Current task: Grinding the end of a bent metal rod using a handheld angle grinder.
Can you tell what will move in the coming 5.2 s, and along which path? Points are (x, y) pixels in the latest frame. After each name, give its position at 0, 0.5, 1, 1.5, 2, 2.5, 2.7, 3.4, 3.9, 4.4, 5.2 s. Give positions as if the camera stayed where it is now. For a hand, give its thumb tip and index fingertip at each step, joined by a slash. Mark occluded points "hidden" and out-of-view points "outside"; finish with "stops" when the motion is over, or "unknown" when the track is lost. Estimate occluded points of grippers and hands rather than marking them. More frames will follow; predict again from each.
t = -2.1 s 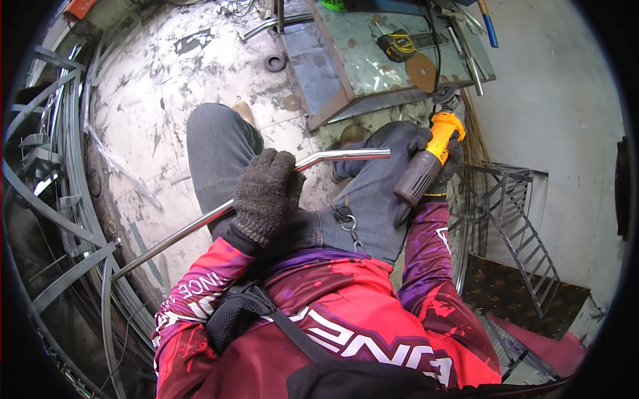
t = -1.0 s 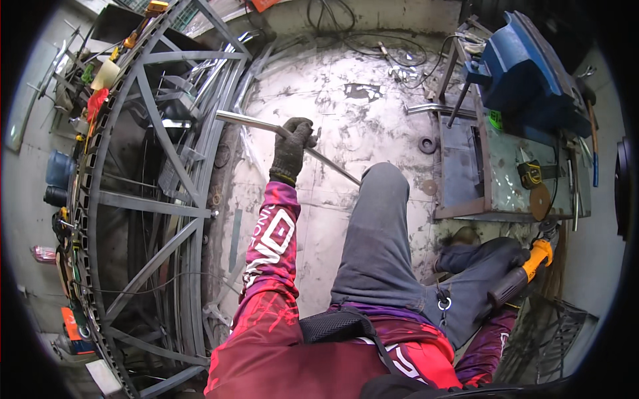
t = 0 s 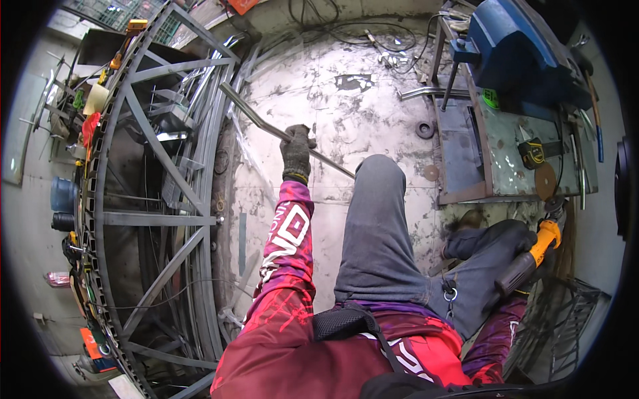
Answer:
orange and black angle grinder: (534, 253) (530, 250) (537, 239) (538, 237) (544, 251) (538, 238) (536, 249) (524, 235) (526, 246) stops
bent shiny metal rod: (303, 148) (289, 145) (254, 145) (269, 152) (295, 153) (272, 156) (270, 147) (279, 138) (310, 126) (308, 133) (309, 136)
left hand: (299, 127)/(301, 129) (281, 118)/(283, 120) (203, 132)/(216, 131) (241, 137)/(237, 137) (243, 140)/(249, 141) (238, 145)/(245, 142) (219, 134)/(219, 132) (273, 120)/(267, 97) (307, 117)/(299, 93) (315, 131)/(305, 122) (312, 128)/(307, 121)
right hand: (535, 264)/(526, 261) (536, 256)/(528, 256) (534, 243)/(530, 246) (540, 241)/(537, 245) (549, 238)/(548, 242) (543, 235)/(543, 240) (545, 229)/(545, 234) (556, 222)/(557, 227) (552, 231)/(553, 236) (551, 235)/(552, 240) (542, 221)/(543, 225)

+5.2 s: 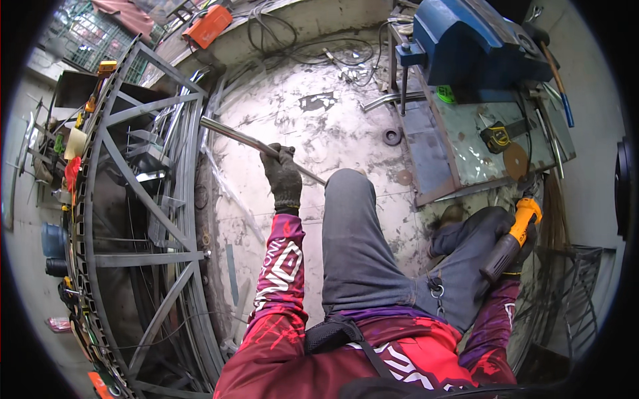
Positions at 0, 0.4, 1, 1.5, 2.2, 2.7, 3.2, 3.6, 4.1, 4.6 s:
orange and black angle grinder: (516, 232) (509, 231) (509, 217) (488, 154) (495, 153) stops
bent shiny metal rod: (282, 159) (270, 159) (288, 154) (305, 164) (346, 180) (379, 208) (380, 216) (375, 218) stops
L-shaped dark metal bar tool: (516, 128) (516, 128) (516, 128) (516, 128) (516, 128) (519, 124) (522, 121) (531, 113) (569, 203) (608, 187)
left hand: (283, 151)/(278, 145) (268, 151)/(260, 146) (298, 152)/(292, 142) (311, 159)/(310, 154) (350, 187)/(352, 189) (375, 215)/(380, 203) (379, 224)/(384, 207) (378, 223)/(384, 205) (377, 221)/(381, 203) (375, 217)/(381, 209)
right hand: (528, 203)/(530, 207) (525, 222)/(514, 208) (501, 213)/(499, 201) (470, 164)/(481, 127) (480, 165)/(497, 134) (514, 143)/(513, 124) (515, 127)/(518, 109) (543, 102)/(543, 97) (605, 223)/(607, 212) unknown

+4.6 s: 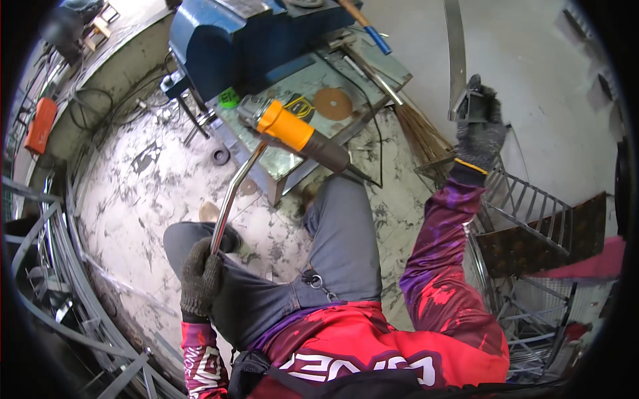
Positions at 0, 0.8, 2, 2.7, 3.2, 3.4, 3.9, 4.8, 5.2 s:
bent shiny metal rod: (213, 255) (217, 253) (219, 260) (219, 255) (217, 256) (219, 255) (221, 254) (216, 272) (210, 254)
L-shaped dark metal bar tool: (457, 85) (277, 247) (285, 231) (275, 255) (273, 218) (276, 221) (278, 255) (272, 230) (277, 217)
left hand: (216, 255)/(217, 244) (222, 251)/(219, 234) (227, 259)/(190, 228) (223, 256)/(186, 227) (218, 256)/(186, 225) (217, 256)/(186, 226) (220, 255)/(188, 224) (227, 259)/(199, 230) (227, 226)/(221, 222)
right hand: (499, 102)/(493, 92) (352, 185)/(341, 192) (352, 194)/(344, 193) (332, 192)/(327, 200) (338, 177)/(333, 183) (329, 185)/(327, 192) (336, 196)/(332, 207) (352, 188)/(351, 183) (367, 182)/(364, 180)

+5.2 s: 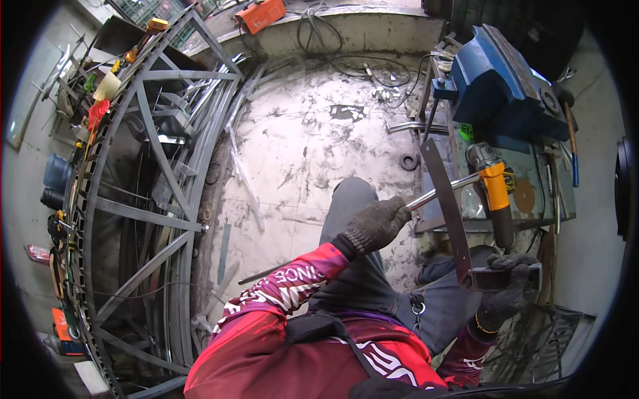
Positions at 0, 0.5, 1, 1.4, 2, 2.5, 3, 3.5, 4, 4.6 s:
bent shiny metal rod: (374, 221) (357, 232) (367, 217) (359, 233) (355, 232) (358, 233) (366, 224) (355, 224) (356, 222) (337, 231)
L-shaped dark metal bar tool: (457, 239) (451, 242) (440, 234) (439, 236) (430, 239) (420, 252) (456, 244) (447, 244) (437, 245) (432, 242)
left hand: (407, 215)/(402, 209) (394, 222)/(398, 210) (394, 211)/(396, 196) (369, 233)/(377, 216) (364, 232)/(363, 223) (366, 233)/(364, 225) (398, 218)/(393, 210) (380, 215)/(379, 210) (374, 209)/(378, 203) (324, 240)/(319, 236)
right hand: (522, 263)/(520, 261) (504, 263)/(500, 260) (489, 253)/(488, 251) (483, 254)/(483, 252) (475, 257)/(474, 257) (478, 256)/(475, 254) (520, 275)/(516, 267) (510, 276)/(505, 270) (500, 270)/(498, 262) (488, 264)/(486, 261)

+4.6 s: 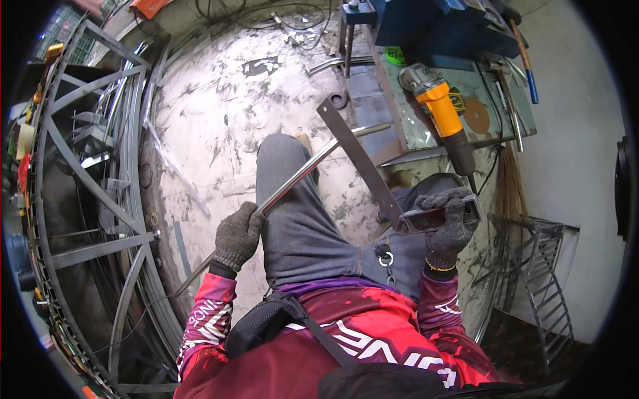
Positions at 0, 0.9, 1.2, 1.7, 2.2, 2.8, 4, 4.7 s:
bent shiny metal rod: (273, 199) (270, 193) (267, 198) (272, 192) (316, 186) (354, 134) (299, 180) (195, 137)
L-shaped dark metal bar tool: (378, 188) (363, 226) (372, 199) (377, 219) (400, 203) (425, 199) (486, 99) (490, 104)
left hand: (262, 214)/(255, 211) (264, 210)/(256, 209) (265, 210)/(254, 207) (268, 203)/(263, 199) (325, 183)/(322, 166) (378, 124)/(371, 120) (316, 173)/(313, 173) (201, 102)/(209, 103)
right hand: (451, 200)/(448, 196) (431, 210)/(429, 208) (440, 201)/(437, 201) (455, 209)/(453, 197) (472, 218)/(469, 209) (490, 227)/(487, 219) (499, 114)/(511, 104) (376, 228)/(375, 214)

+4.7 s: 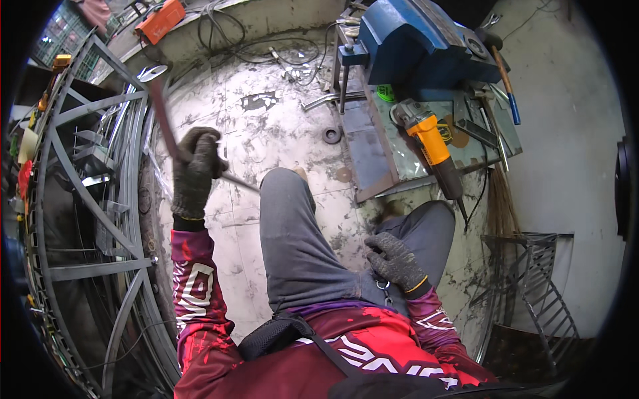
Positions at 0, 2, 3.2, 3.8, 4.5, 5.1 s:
bent shiny metal rod: (205, 168) (306, 97) (342, 101) (354, 95) stops
left hand: (212, 134)/(218, 136) (312, 100)/(310, 98) (301, 131)/(294, 125) (318, 130)/(319, 124) (321, 121)/(313, 117) (315, 107)/(311, 110)
right hand: (372, 254)/(371, 241) (374, 175)/(369, 166) (385, 199)/(380, 185) (388, 197)/(380, 187) (388, 205)/(381, 191) (381, 195)/(376, 183)

